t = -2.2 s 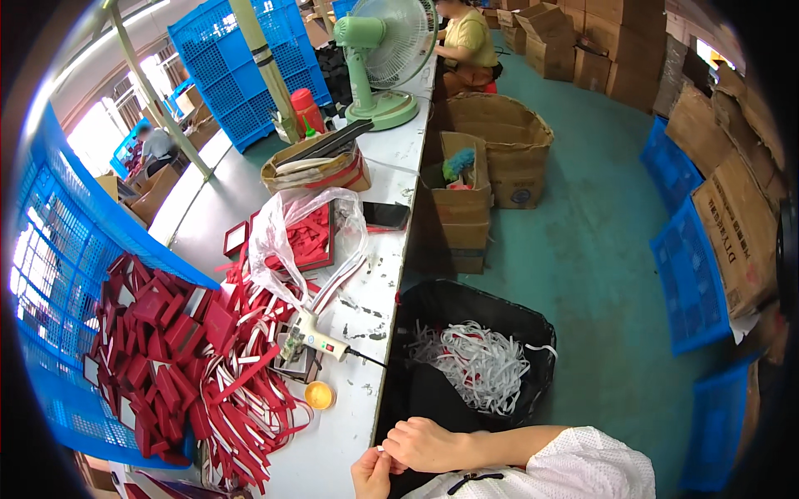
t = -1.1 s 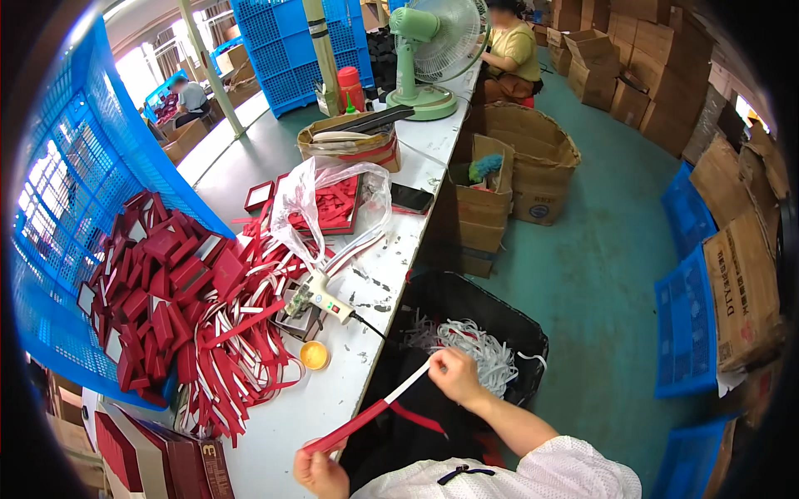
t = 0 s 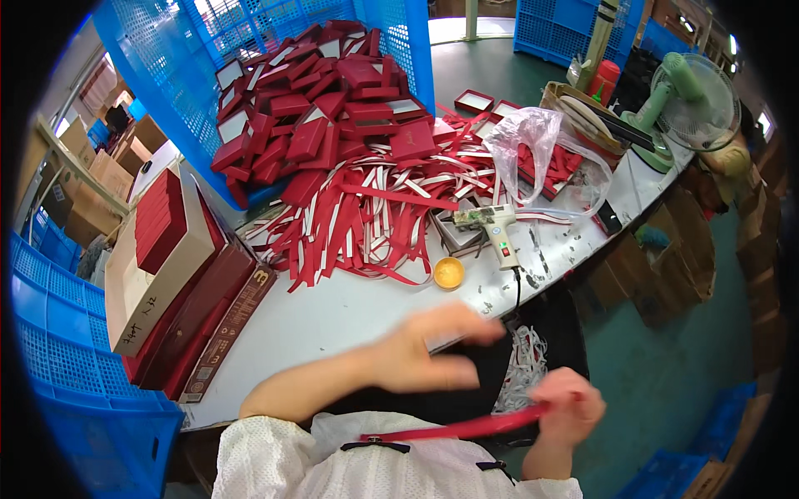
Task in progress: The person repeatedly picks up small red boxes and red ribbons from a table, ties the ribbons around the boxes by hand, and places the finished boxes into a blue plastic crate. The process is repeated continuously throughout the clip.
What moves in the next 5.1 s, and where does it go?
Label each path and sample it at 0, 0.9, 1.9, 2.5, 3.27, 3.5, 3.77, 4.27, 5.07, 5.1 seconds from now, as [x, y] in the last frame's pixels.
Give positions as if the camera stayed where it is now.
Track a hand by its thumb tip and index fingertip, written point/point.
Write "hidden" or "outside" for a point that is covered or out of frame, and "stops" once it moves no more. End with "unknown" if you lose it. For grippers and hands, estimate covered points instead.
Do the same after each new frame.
red jewelry box lid: [303, 187] [351, 211] [551, 329] [556, 342] [549, 329] [535, 327] [533, 329] [543, 335] [547, 315] [546, 310]
red ribbon strip: [468, 428] [500, 374] [559, 369] [527, 379] [519, 367] [507, 360] [515, 353] [497, 352] [497, 339] [498, 340]
left hand: [473, 360]/[492, 332] [374, 246]/[317, 202] [484, 328]/[503, 303] [467, 327]/[502, 322] [494, 331]/[499, 308] [455, 312]/[473, 294] [428, 300]/[463, 295] [442, 315]/[479, 302] [454, 302]/[489, 291] [461, 306]/[493, 291]
right hand: [551, 391]/[549, 390] [493, 371]/[481, 379] [527, 381]/[523, 393] [520, 387]/[525, 400] [522, 373]/[528, 385] [533, 369]/[534, 351] [546, 356]/[546, 333] [528, 361]/[528, 340] [526, 355]/[531, 336] [518, 358]/[523, 339]

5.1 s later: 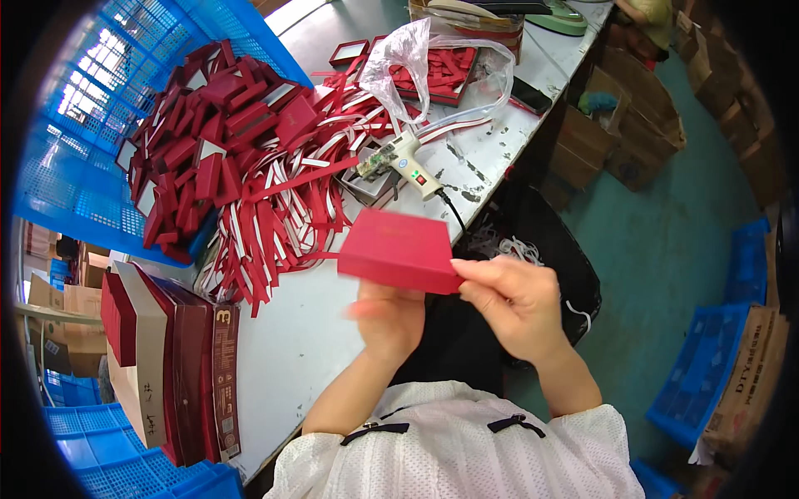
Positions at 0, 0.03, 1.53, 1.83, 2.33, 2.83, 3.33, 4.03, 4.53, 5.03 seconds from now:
red jewelry box lid: [397, 249] [396, 244] [409, 262] [418, 266] [429, 296] [405, 303] [129, 329] hidden hidden hidden
red ribbon strip: [424, 282] [427, 283] [448, 282] [469, 302] [458, 305] hidden hidden hidden hidden hidden
red ribbon strip: hidden hidden hidden hidden hidden hidden hidden hidden [302, 290] [377, 318]
white ribbon backing strip: hidden hidden hidden hidden hidden hidden hidden hidden [282, 280] [391, 323]
left hand: [358, 263]/[395, 233] [366, 264]/[400, 231] [341, 268]/[370, 252] [369, 261]/[403, 248] [402, 274]/[440, 257] [357, 296]/[388, 276] [107, 350]/[120, 320] [95, 298]/[106, 296] [313, 313]/[323, 299] [328, 298]/[331, 305]
right hand: [469, 286]/[463, 264] [462, 292]/[456, 270] [481, 270]/[484, 229] [490, 280]/[496, 249] [460, 305]/[494, 225] [440, 291]/[437, 311] [401, 295]/[386, 281] [349, 287]/[345, 271] [321, 301]/[329, 310] [434, 319]/[436, 310]

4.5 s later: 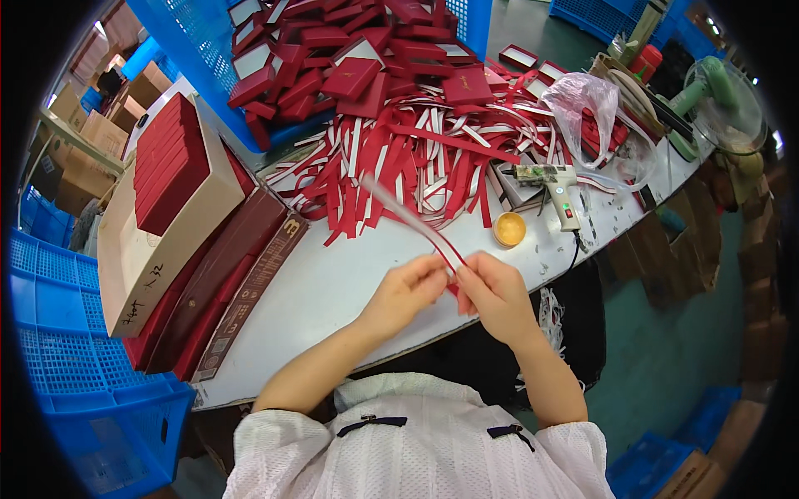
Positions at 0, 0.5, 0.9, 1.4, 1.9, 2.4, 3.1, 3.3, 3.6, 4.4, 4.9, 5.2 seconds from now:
red jewelry box lid: [351, 79] [351, 79] [351, 79] [351, 79] [351, 79] [351, 79] [351, 79] [348, 81] [383, 68] [496, 304] [529, 338] [535, 338]
red ribbon strip: [439, 249] [514, 313] [536, 320] [524, 344] [467, 342] [415, 463] [612, 350] [556, 340] [577, 327] [567, 308] [544, 366] [545, 368]
white ribbon backing strip: [422, 228] [523, 323] [536, 316] [525, 341] [541, 316] hidden hidden hidden hidden hidden hidden hidden
left hand: [443, 278]/[451, 269] [489, 274]/[486, 283] [525, 323]/[530, 327] [522, 344]/[519, 346] [346, 342]/[344, 335] [382, 451]/[385, 435] [432, 108]/[400, 94] [335, 82]/[330, 91] [361, 79]/[359, 70] [461, 303]/[480, 276] [483, 326]/[514, 306] [512, 341]/[520, 312]
right hand: [462, 271]/[460, 284] [551, 334]/[551, 327] [544, 346]/[559, 335] [534, 357]/[540, 360] [582, 330]/[582, 329] [732, 276]/[745, 261] [695, 382]/[674, 392] [630, 360]/[615, 373] [580, 331]/[568, 345] [568, 306]/[551, 305] [543, 365]/[547, 376] [547, 368]/[551, 379]

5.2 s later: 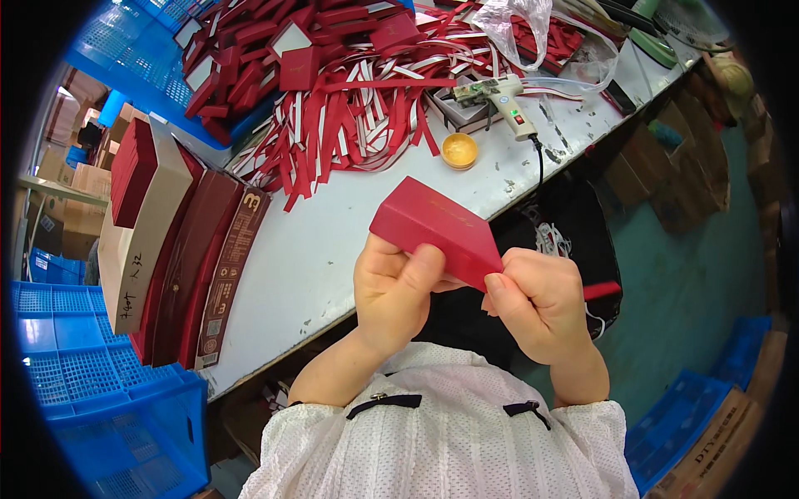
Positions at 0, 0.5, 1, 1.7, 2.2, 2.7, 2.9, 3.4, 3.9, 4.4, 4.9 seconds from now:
red jewelry box lid: [437, 231] [432, 222] [451, 232] [476, 201] [467, 212] [470, 210] [464, 213] [473, 220] [464, 244] [448, 252] [379, 283]
red ribbon strip: [487, 279] [473, 273] [482, 256] [494, 253] [492, 246] [477, 250] [483, 250] [487, 252] [493, 270] [471, 265] hidden
left hand: [426, 246]/[433, 213] [426, 240]/[422, 208] [357, 233]/[382, 217] [440, 195]/[468, 194] [384, 188]/[424, 183] [406, 226]/[454, 201] [391, 198]/[433, 191] [386, 209]/[428, 203] [422, 218]/[466, 208] [410, 228]/[451, 217] [405, 279]/[412, 276]
right hand: [491, 279]/[506, 296] [487, 276]/[495, 280] [517, 247]/[510, 227] [503, 264]/[516, 239] [541, 253]/[541, 234] [509, 260]/[506, 238] [534, 249]/[533, 233] [523, 242]/[529, 221] [508, 261]/[525, 234] [515, 245]/[528, 207] [415, 284]/[437, 294]

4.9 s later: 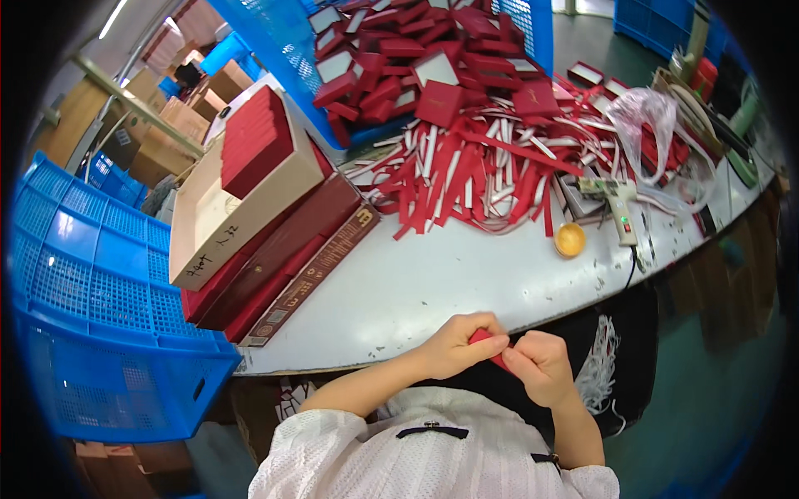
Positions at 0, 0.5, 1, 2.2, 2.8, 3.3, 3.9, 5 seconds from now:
red jewelry box lid: [489, 347] [200, 105] hidden hidden hidden hidden hidden hidden
red ribbon strip: hidden hidden hidden hidden hidden hidden [495, 177] [616, 370]
left hand: [497, 344]/[502, 342] [165, 110]/[177, 105] [234, 96]/[250, 101] [461, 223]/[458, 201] [466, 189]/[458, 182] [435, 168]/[433, 174] [481, 203]/[485, 203] [499, 192]/[506, 178]
right hand: [508, 352]/[521, 365] [510, 328]/[507, 323] [511, 314]/[508, 314] [484, 174]/[493, 176] [484, 179]/[489, 179] [477, 167]/[480, 172] [504, 190]/[506, 197] [628, 382]/[626, 384]

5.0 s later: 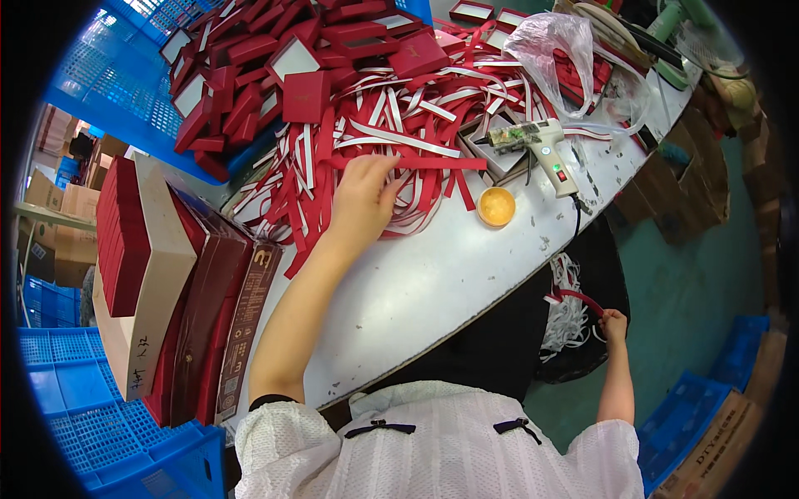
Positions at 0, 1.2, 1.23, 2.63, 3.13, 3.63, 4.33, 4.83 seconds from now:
red jewelry box lid: [305, 96] [305, 96] [305, 96] [305, 96] [300, 91] [497, 249] [596, 261] [590, 250]
red ribbon strip: [584, 301] [520, 290] [523, 289] [545, 359] [592, 331] [573, 252] [659, 275] [605, 299]
left hand: [393, 180]/[396, 162] [502, 296]/[512, 298] [501, 295]/[512, 298] [529, 370]/[541, 364] [326, 98]/[274, 92] [451, 262]/[519, 233] [552, 293]/[535, 237] [551, 236]/[568, 219]
right hand: [601, 309]/[600, 310] [543, 307]/[549, 298] [547, 300]/[560, 284] [543, 375]/[567, 326] [645, 342]/[623, 355] [549, 265]/[546, 249] [620, 284]/[634, 289] [614, 308]/[619, 321]

